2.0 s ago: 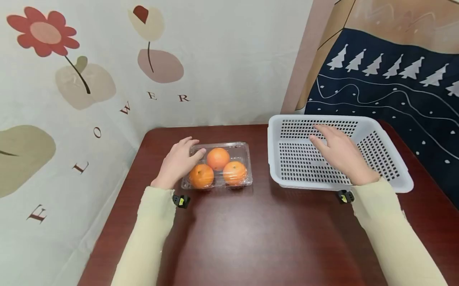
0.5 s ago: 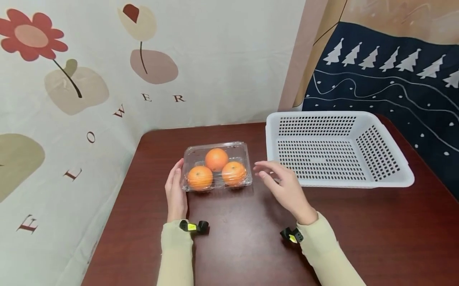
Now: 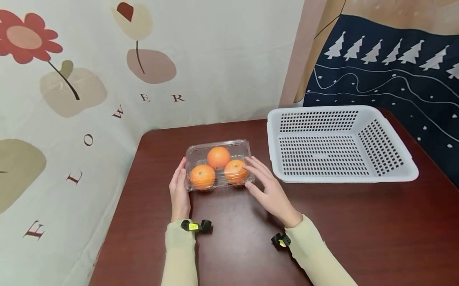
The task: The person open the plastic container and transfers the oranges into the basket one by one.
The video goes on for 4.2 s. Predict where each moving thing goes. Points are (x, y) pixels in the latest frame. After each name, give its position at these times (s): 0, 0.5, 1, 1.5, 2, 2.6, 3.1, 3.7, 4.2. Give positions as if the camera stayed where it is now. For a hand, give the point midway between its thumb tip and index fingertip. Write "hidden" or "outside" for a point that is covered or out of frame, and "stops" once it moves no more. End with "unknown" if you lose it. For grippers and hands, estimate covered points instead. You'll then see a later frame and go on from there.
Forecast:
left hand: (177, 165) (176, 166) (180, 167) (188, 174) stops
right hand: (238, 175) (242, 167) (240, 168) stops

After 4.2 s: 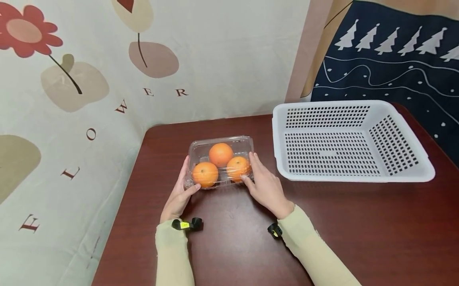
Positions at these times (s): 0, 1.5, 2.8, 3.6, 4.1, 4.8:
left hand: (187, 172) (186, 170) (183, 167) (183, 159) (184, 159) (185, 162)

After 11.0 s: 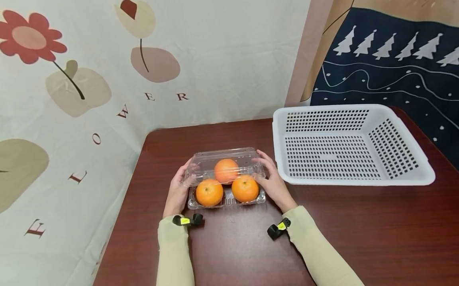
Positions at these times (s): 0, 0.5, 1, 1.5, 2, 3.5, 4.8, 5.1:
clear plastic clamshell container: (226, 177) (226, 177) (226, 177) (226, 176) (226, 175) (225, 168) stops

